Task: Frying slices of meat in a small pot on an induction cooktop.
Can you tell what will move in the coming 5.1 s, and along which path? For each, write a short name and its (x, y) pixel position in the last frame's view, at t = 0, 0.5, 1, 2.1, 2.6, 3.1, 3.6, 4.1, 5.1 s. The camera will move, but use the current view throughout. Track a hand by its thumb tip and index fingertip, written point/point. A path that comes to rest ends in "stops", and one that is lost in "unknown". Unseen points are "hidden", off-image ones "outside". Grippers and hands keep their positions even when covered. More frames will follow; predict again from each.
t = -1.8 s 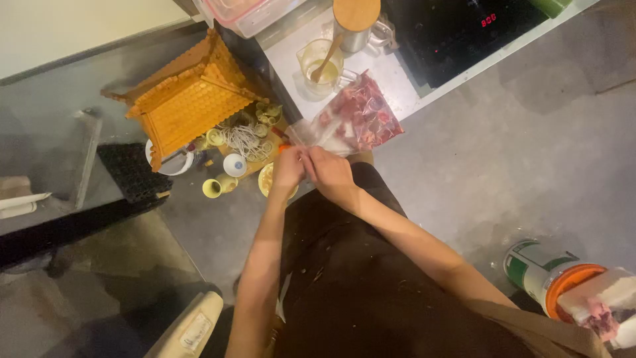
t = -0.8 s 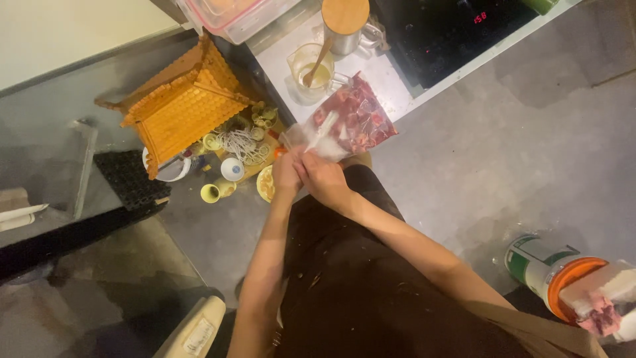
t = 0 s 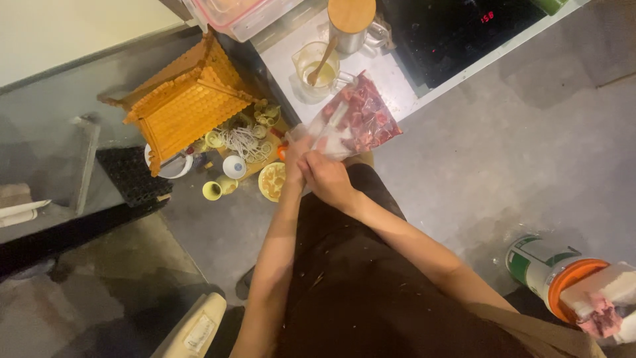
metal tongs: (330, 123) (320, 133) (301, 153) (344, 83) outside (344, 82) (352, 57) (378, 34) (368, 55)
bunch of red meat slices: hidden hidden (308, 136) (367, 55) outside (338, 38) (348, 9) outside (372, 10)
glass oil jug with wooden lid: (351, 20) (351, 20) (351, 20) (351, 20) (351, 20) (339, 35) outside outside outside
left hand: (319, 143)/(311, 148) (309, 152)/(311, 148) (297, 163)/(295, 164) (332, 109)/(324, 107) (392, 35)/(381, 35) (361, 117)/(354, 111) (364, 92)/(357, 89) (385, 71)/(376, 66) (376, 86)/(367, 80)
right hand: (300, 165)/(306, 163) (299, 163)/(305, 161) (328, 130)/(331, 132) (387, 135)/(380, 126) outside (357, 55)/(353, 61) outside outside outside

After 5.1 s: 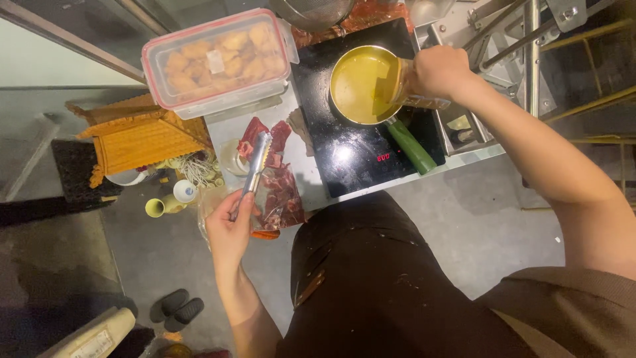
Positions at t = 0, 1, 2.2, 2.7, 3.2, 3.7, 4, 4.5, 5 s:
metal tongs: (253, 171) (243, 168) (251, 154) (294, 137) (293, 139) (258, 191) (234, 262) outside outside
bunch of red meat slices: (264, 140) (250, 140) (262, 126) (311, 114) (309, 116) (265, 160) (238, 232) outside outside
glass oil jug with wooden lid: (409, 84) (406, 80) (261, 125) stops
small yellow pot with green handle: (367, 86) (367, 86) (367, 86) (367, 86) (367, 86) (366, 93) (366, 139) (185, 199) outside
left hand: (250, 197)/(250, 188) (240, 199)/(244, 190) (246, 182)/(250, 178) (283, 162)/(283, 156) (282, 165)/(283, 159) (256, 221)/(259, 212) (230, 290)/(236, 282) outside outside
right hand: (409, 84)/(424, 77) (434, 94)/(428, 104) (341, 205)/(355, 206) (340, 208)/(352, 208) (404, 169)/(415, 166) (396, 168)/(396, 173) (397, 229)/(394, 230) (264, 272)/(268, 269) outside

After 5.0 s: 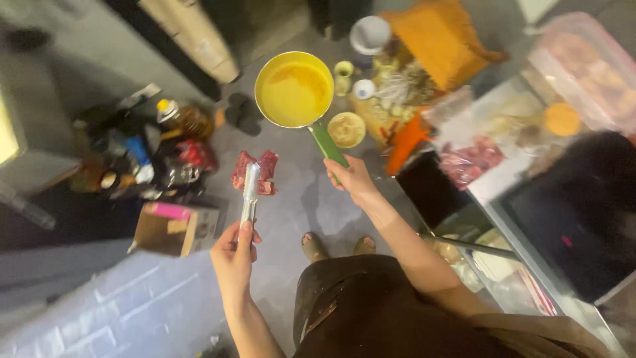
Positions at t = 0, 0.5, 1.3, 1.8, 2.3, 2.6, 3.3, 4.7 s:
metal tongs: (249, 199) (166, 241) (152, 253) (179, 205) (193, 172) (161, 170) (169, 176) (161, 167)
bunch of red meat slices: (254, 171) (158, 216) (138, 230) (177, 187) (195, 159) (160, 154) (166, 161) (200, 156)
small yellow pot with green handle: (294, 91) (212, 136) (178, 158) (214, 163) (215, 155) (202, 134) (209, 145) (210, 161)
left hand: (246, 224)/(254, 221) (166, 267)/(177, 261) (156, 280)/(168, 275) (175, 224)/(181, 227) (190, 186)/(188, 191) (159, 190)/(163, 196) (165, 196)/(171, 201) (163, 178)/(148, 184)
right hand: (327, 161)/(330, 168) (266, 188)/(273, 193) (243, 197)/(250, 202) (275, 204)/(281, 209) (273, 206)/(277, 210) (250, 185)/(253, 192) (257, 203)/(263, 202) (262, 215)/(267, 220)

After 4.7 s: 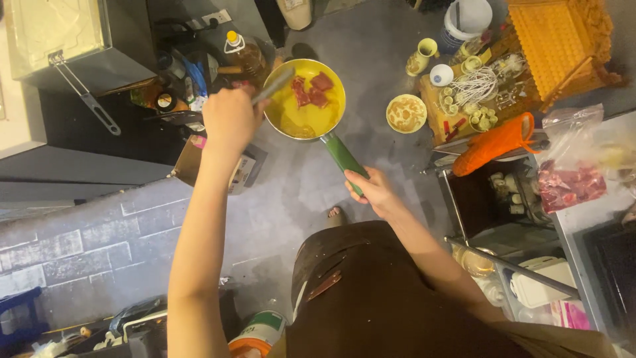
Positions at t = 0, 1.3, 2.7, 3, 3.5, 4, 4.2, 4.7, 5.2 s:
metal tongs: (269, 89) (465, 97) outside outside outside outside outside outside outside
bunch of red meat slices: (311, 91) outside outside outside outside outside outside outside outside
small yellow pot with green handle: (304, 99) outside outside stops
left hand: (269, 102)/(250, 103) (446, 115)/(448, 127) outside outside outside outside outside outside outside
right hand: (347, 172)/(348, 179) (634, 291)/(626, 286) outside (526, 354)/outside (479, 339)/(481, 339) outside outside outside outside

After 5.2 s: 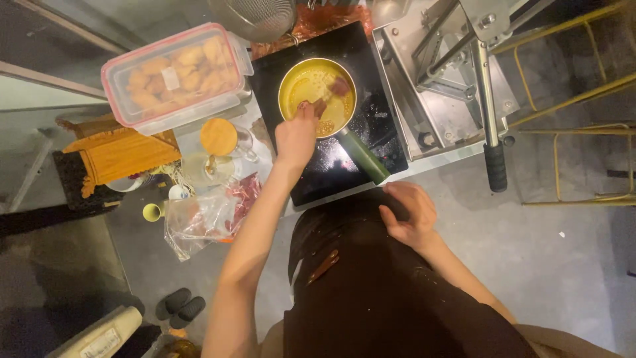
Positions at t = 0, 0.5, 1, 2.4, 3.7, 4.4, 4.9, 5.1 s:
metal tongs: (322, 100) (316, 115) (319, 109) (286, 88) (300, 96) (332, 109) (320, 106) (297, 124)
bunch of red meat slices: (326, 98) (321, 108) (323, 103) (314, 104) (316, 103) (325, 105) (322, 108) (318, 110)
left hand: (315, 117)/(306, 111) (303, 139)/(308, 120) (302, 118)/(298, 111) (280, 100)/(272, 106) (292, 108)/(288, 107) (324, 124)/(317, 119) (311, 127)/(306, 118) (290, 137)/(282, 135)
right hand: (381, 203)/(389, 188) (387, 197)/(397, 184) (385, 197)/(396, 182) stops

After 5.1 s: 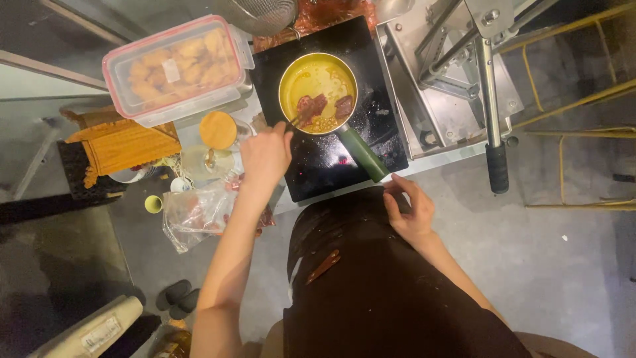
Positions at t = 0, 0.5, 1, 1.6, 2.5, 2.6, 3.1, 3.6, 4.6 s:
metal tongs: (297, 119) (307, 119) (317, 99) (287, 100) (283, 111) (287, 111) (300, 125) (302, 108) (317, 110)
bunch of red meat slices: (318, 105) (322, 101) (326, 97) (324, 93) (323, 100) (324, 100) (325, 101) (329, 105) (334, 106)
left hand: (289, 132)/(282, 130) (303, 133)/(293, 120) (303, 121)/(297, 110) (285, 117)/(275, 122) (274, 124)/(264, 118) (276, 124)/(267, 118) (288, 143)/(281, 132) (291, 126)/(286, 118) (303, 124)/(296, 121)

